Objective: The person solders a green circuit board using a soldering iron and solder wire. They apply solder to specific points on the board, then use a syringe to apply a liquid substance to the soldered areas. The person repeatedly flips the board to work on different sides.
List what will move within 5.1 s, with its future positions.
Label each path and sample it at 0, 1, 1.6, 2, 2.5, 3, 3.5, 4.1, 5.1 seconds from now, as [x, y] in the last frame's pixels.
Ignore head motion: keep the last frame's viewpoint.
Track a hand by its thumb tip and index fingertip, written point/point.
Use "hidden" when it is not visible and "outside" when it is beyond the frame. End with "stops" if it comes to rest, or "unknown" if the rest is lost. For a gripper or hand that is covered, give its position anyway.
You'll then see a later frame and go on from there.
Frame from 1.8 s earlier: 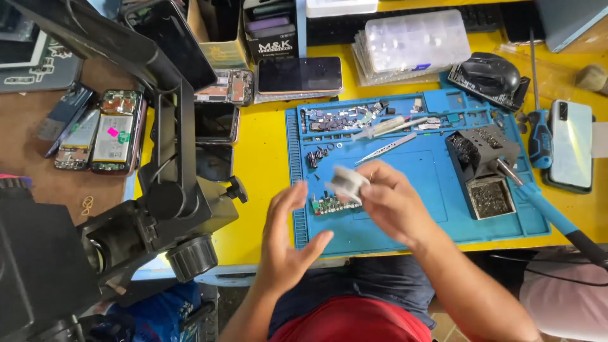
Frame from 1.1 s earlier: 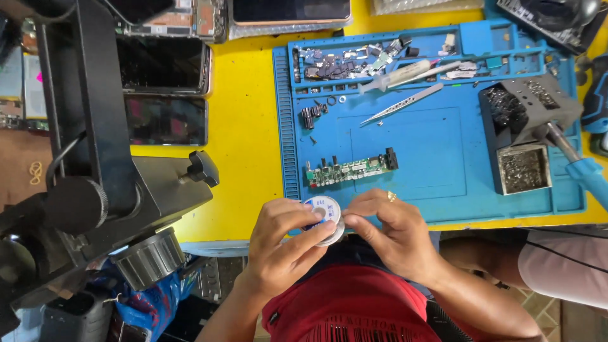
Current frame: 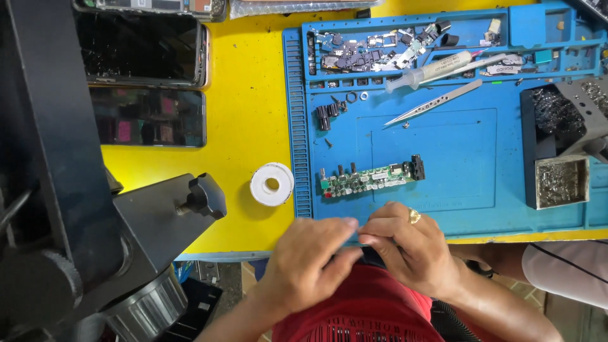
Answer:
green circuit board: [371, 178] [371, 201] [374, 221] [379, 237] [380, 239] [378, 233] [394, 191] [390, 186] [393, 181]
blue-handled soldering iron: [602, 152] [602, 152] [602, 152] [602, 152] [602, 152] [602, 152] [602, 152] [602, 152] outside
left hand: [358, 253]/[352, 226] [338, 218]/[327, 191] [349, 234]/[343, 213] [353, 268]/[347, 248] [356, 271]/[349, 247] [356, 259]/[350, 243] [341, 222]/[339, 214] [330, 230]/[332, 219] [345, 265]/[343, 256]
right hand: [367, 238]/[366, 232] [368, 214]/[371, 191] [387, 231]/[376, 225] [399, 248]/[383, 253] [399, 257]/[385, 250] [399, 243]/[384, 243] [398, 203]/[397, 204] [403, 200]/[387, 198] outside

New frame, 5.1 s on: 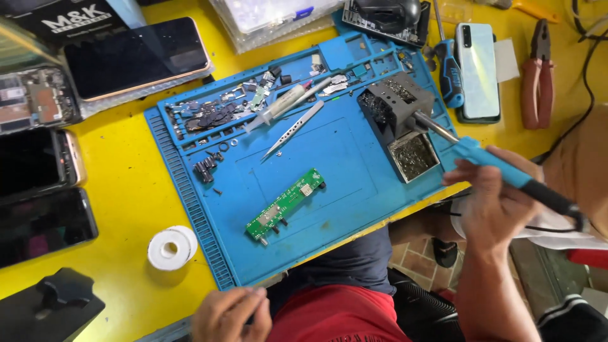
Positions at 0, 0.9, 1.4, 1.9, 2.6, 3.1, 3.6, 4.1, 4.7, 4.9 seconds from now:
blue-handled soldering iron: [489, 163] [226, 338] outside outside [271, 340] [269, 334] [273, 333] [273, 332] stops
silver craft knife: [304, 97] [304, 97] hidden hidden [316, 274] [312, 277] [314, 275] [312, 273] stops
left hand: [267, 297]/[260, 290] [255, 332]/[263, 309] [274, 339]/outside [275, 339]/outside [275, 337]/[292, 336] [268, 334]/[282, 339] [287, 341]/[279, 336] [278, 341]/[287, 325] [288, 340]/[278, 329] [282, 340]/[281, 326]
right hand: [488, 162]/[493, 151] outside [285, 119]/[264, 118] unknown

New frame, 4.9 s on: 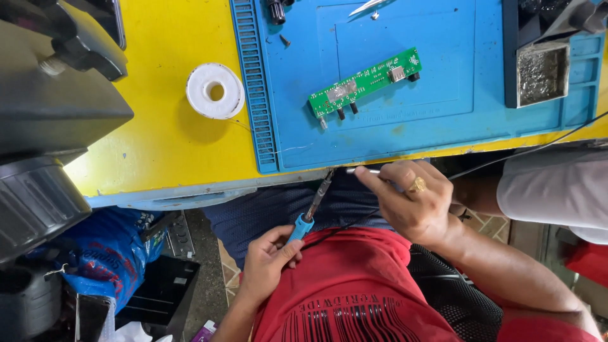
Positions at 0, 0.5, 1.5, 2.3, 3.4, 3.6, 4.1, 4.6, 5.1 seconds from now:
blue-handled soldering iron: [302, 226] [300, 227] [301, 228] [296, 229] [288, 230] [287, 213] [321, 125] [428, 174] [594, 169]
silver craft knife: [374, 171] [373, 175] [376, 173] [376, 177] [455, 60] [436, 7] [428, 50] stops
left hand: [299, 243]/[298, 231] [287, 236]/[303, 233] [293, 242]/[299, 235] [285, 238]/[304, 246] [288, 250]/[299, 241] [301, 238]/[302, 221] [338, 153]/[347, 138] [437, 198]/[426, 207] [295, 157]/[297, 135]
right hand: [383, 172]/[357, 174] [382, 172]/[359, 175] [383, 173]/[357, 175] [387, 176]/[360, 177] [463, 79]/[463, 56] [454, 16]/outside [397, 287]/[394, 267] [450, 216]/[438, 155] [581, 168]/[581, 146]

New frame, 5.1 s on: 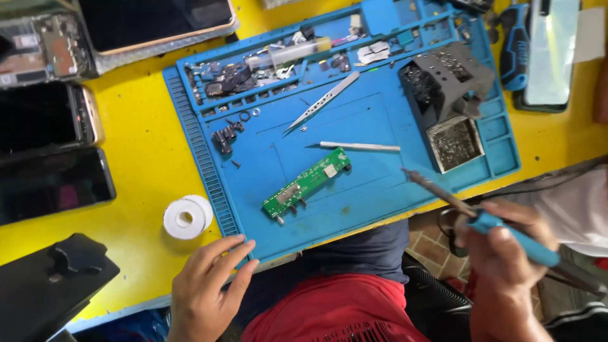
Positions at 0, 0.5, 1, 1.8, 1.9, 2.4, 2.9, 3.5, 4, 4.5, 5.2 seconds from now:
blue-handled soldering iron: [503, 233] [526, 212] [465, 225] [555, 210] [554, 208] [512, 206] [364, 250] [356, 249] stops
left hand: [255, 263]/[252, 246] [260, 250]/[257, 244] [265, 230]/[263, 228] [265, 224]/[264, 225] [266, 224]/[266, 224] [267, 230]/[265, 226] [255, 219]/[254, 222] [257, 208]/[255, 216] stops
right hand: [493, 233]/[490, 211] [542, 217]/[523, 201] [474, 224]/[457, 210] [553, 202]/[534, 185] [556, 199]/[536, 184] [528, 197]/[499, 191] [363, 260]/[349, 253] [359, 264]/[344, 257] stops

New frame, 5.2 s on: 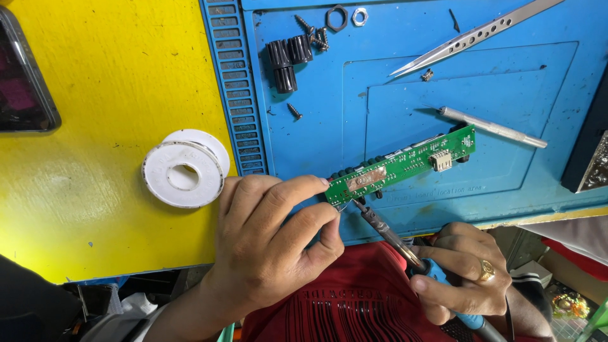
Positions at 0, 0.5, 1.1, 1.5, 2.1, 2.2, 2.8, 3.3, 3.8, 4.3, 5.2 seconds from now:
blue-handled soldering iron: [434, 274] [432, 273] [429, 272] [431, 273] [426, 272] [425, 272] [424, 271] [449, 285] [555, 267] [546, 262] [504, 286]
flux syringe with pink tip: outside outside outside outside outside outside outside outside outside [413, 137] [305, 256]
left hand: [329, 206]/[324, 218] [330, 206]/[326, 217] [330, 210]/[328, 216] [324, 221]/[332, 214] [326, 214]/[333, 214] [326, 213]/[334, 213] [330, 212]/[335, 211] [288, 214]/[289, 211] outside [400, 198]/[394, 174] [309, 332]/[342, 301]
right hand: [433, 295]/[414, 280] [432, 289]/[413, 281] [425, 296]/[409, 279] [425, 306]/[413, 281] [410, 293]/[397, 279] [409, 291]/[396, 280] [408, 289]/[396, 279] [438, 301]/[418, 290] [559, 275]/[557, 237] [575, 287]/[532, 226] [528, 309]/[510, 265]

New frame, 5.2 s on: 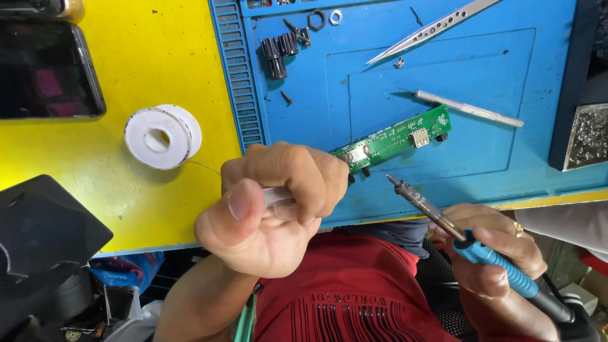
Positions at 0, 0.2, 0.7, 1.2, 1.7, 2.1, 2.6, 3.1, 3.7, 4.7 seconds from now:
blue-handled soldering iron: [480, 253] [478, 253] [477, 252] [476, 252] [477, 251] [514, 230] [503, 248] [423, 251] [414, 249] [414, 250]
flux syringe with pink tip: [282, 196] [285, 196] [289, 197] [287, 203] [287, 208] [316, 127] [314, 45] stops
left hand: [256, 187]/[305, 222] [259, 186]/[303, 223] [267, 187]/[303, 223] [259, 198]/[298, 229] [258, 205]/[297, 235] [301, 162]/[345, 129] [333, 116]/[367, 78] [317, 185]/[315, 159] [314, 179]/[312, 156] [314, 179]/[312, 158]
right hand: [502, 272]/[484, 233] [500, 271]/[481, 233] [496, 267]/[478, 231] [494, 267]/[478, 231] [491, 264]/[478, 232] [537, 247]/[503, 199] [506, 256]/[498, 236] [419, 273]/[403, 259] [404, 269]/[392, 257] [405, 276]/[392, 257]

